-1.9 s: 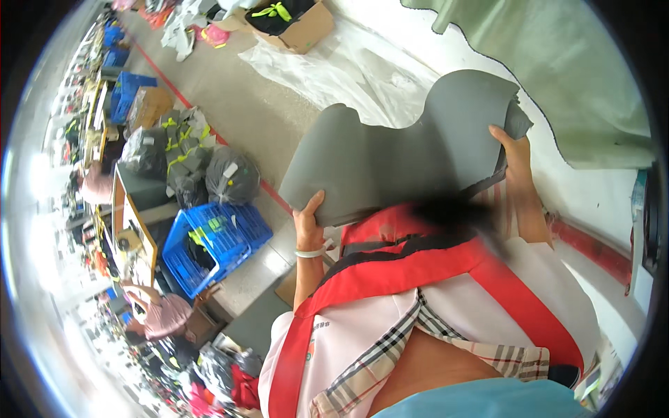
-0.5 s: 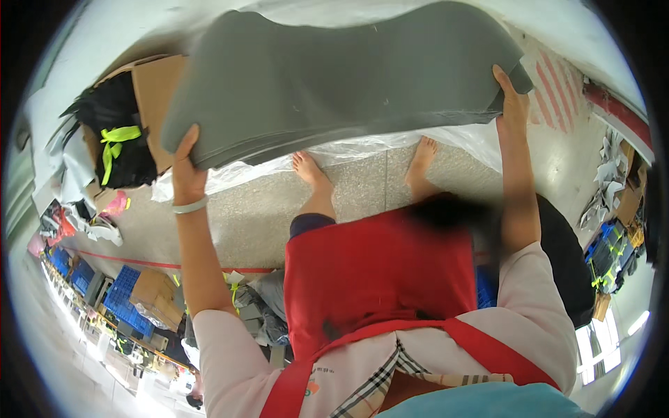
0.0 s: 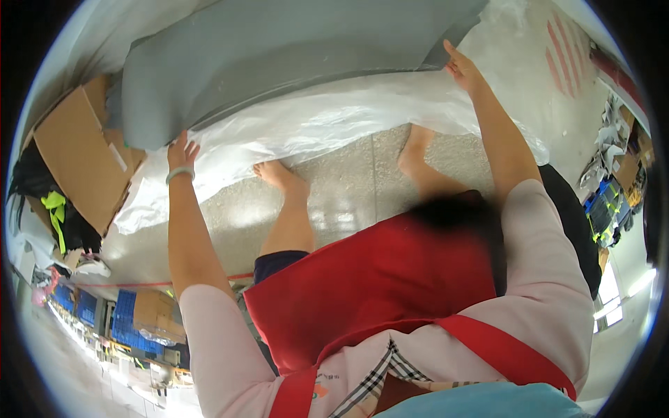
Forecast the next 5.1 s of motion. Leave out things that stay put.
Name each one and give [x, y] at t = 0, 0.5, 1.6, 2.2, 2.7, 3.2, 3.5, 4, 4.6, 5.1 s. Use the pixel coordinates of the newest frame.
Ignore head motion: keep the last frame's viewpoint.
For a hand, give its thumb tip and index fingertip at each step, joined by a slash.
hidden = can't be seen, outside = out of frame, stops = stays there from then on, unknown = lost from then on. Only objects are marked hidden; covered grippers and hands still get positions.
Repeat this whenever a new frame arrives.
stack of gray fabric panels: [298, 47] [286, 45] [286, 31] [285, 35] [298, 29] [300, 28] [300, 28] [310, 28] [302, 31] [296, 33]
left hand: [183, 132]/[179, 135] [172, 123]/[165, 135] [150, 112]/[168, 98] [145, 104]/[148, 101] [141, 96]/[140, 99] outside [206, 23]/[188, 1] [145, 97]/[150, 104] [173, 102]/[149, 123] [228, 121]/[227, 117]
right hand: [445, 40]/[445, 49] [440, 27]/[438, 34] [474, 12]/[477, 15] [461, 13]/[461, 17] [461, 12]/[473, 15] outside outside [447, 24]/[452, 32] [460, 23]/[475, 28] [383, 90]/[386, 82]

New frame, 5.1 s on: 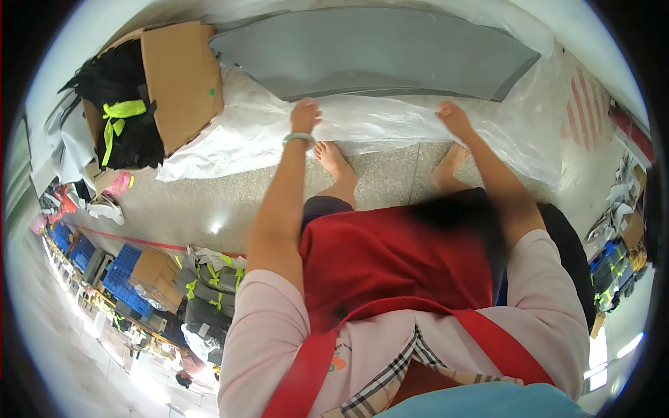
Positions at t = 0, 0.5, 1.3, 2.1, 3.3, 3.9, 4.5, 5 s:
left hand: [317, 101]/[313, 99] [386, 185]/[387, 177] [319, 189]/[322, 179] [366, 147]/[374, 144] [347, 128]/[361, 125] [351, 128]/[363, 125] [356, 141]/[363, 137] [273, 216]/[274, 208]
right hand: [435, 113]/[438, 108] [353, 123]/[356, 117] [438, 166]/[439, 155] [314, 15]/[323, 3] [283, 41]/[276, 28] [269, 42]/[262, 25] [298, 86]/[305, 76] [406, 241]/[406, 233]

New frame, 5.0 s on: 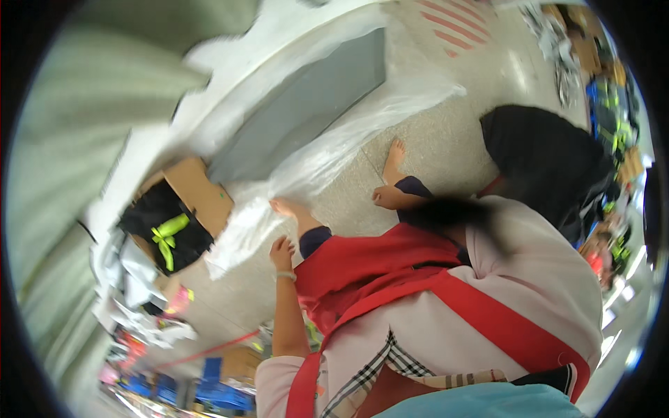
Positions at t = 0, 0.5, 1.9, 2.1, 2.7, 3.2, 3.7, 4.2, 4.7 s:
left hand: [290, 237]/[290, 234] [426, 138]/[421, 133] unknown
right hand: [374, 202]/[374, 198] [509, 151]/[505, 146] unknown

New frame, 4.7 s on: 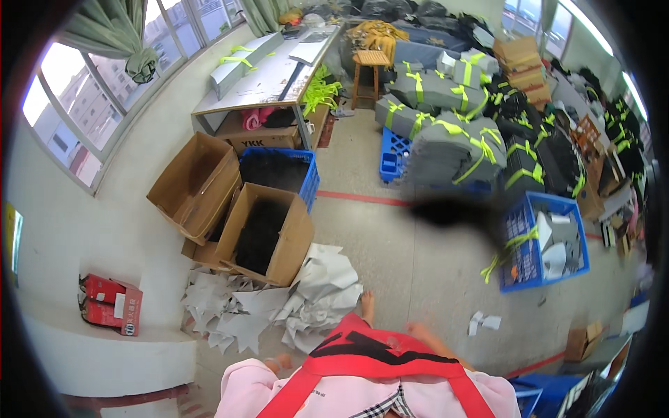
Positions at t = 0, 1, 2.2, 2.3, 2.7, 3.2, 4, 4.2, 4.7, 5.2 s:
left hand: [293, 358]/[292, 358] [319, 231]/[318, 232] [300, 90]/[304, 95] [295, 90]/[300, 95] [291, 92]/[297, 94] [293, 97]/[300, 98] [379, 91]/[382, 94] [383, 82]/[385, 85] [376, 84]/[378, 88] [344, 82]/[343, 84]
right hand: [412, 322]/[412, 318] [430, 184]/[433, 187] [383, 106]/[384, 109] [378, 93]/[381, 97] [349, 79]/[348, 81] [343, 70]/[342, 72] [335, 69]/[331, 71] [332, 70]/[329, 71] [337, 69]/[334, 70] [339, 65]/[337, 66]

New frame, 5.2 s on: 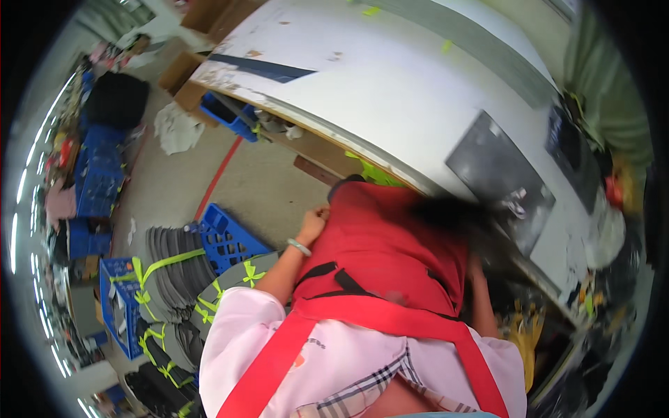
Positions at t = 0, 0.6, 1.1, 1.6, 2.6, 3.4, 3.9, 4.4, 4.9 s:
left hand: [328, 210]/[331, 208] [356, 182]/[360, 178] [376, 153]/[379, 151] [442, 97]/[445, 89] [463, 103]/[455, 100] [403, 170]/[417, 157] [406, 166]/[416, 155] [282, 75]/[273, 76] [275, 77]/[270, 79]
right hand: [460, 258]/[464, 252] [462, 246]/[463, 238] [535, 187]/[535, 181] [559, 223]/[564, 221] [563, 241]/[565, 240] [565, 240]/[565, 244] [566, 239]/[565, 244] [566, 247]/[564, 253] [567, 278]/[565, 281]

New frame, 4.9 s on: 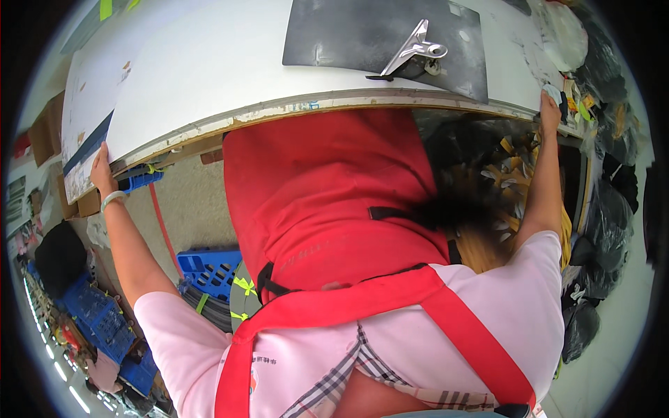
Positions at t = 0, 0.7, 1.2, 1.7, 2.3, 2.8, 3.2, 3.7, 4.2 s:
large metal bulldog clip: [415, 48] [415, 48] [415, 48] [415, 48] [415, 48] [415, 48] [415, 48] [409, 50] [155, 101]
left hand: [104, 142]/[106, 145] [99, 146]/[102, 148] [104, 145]/[106, 144] [101, 153]/[104, 147] [101, 154]/[103, 148] [105, 146]/[106, 142] [111, 147]/[108, 151] [122, 144]/[115, 144] [110, 143]/[119, 143]
right hand: [542, 89]/[542, 92] [538, 88]/[537, 91] [541, 88]/[540, 89] [546, 97]/[542, 100] [543, 95]/[541, 98] [549, 96]/[551, 99] [453, 41]/[464, 55] [441, 43]/[451, 50] [176, 80]/[185, 70]

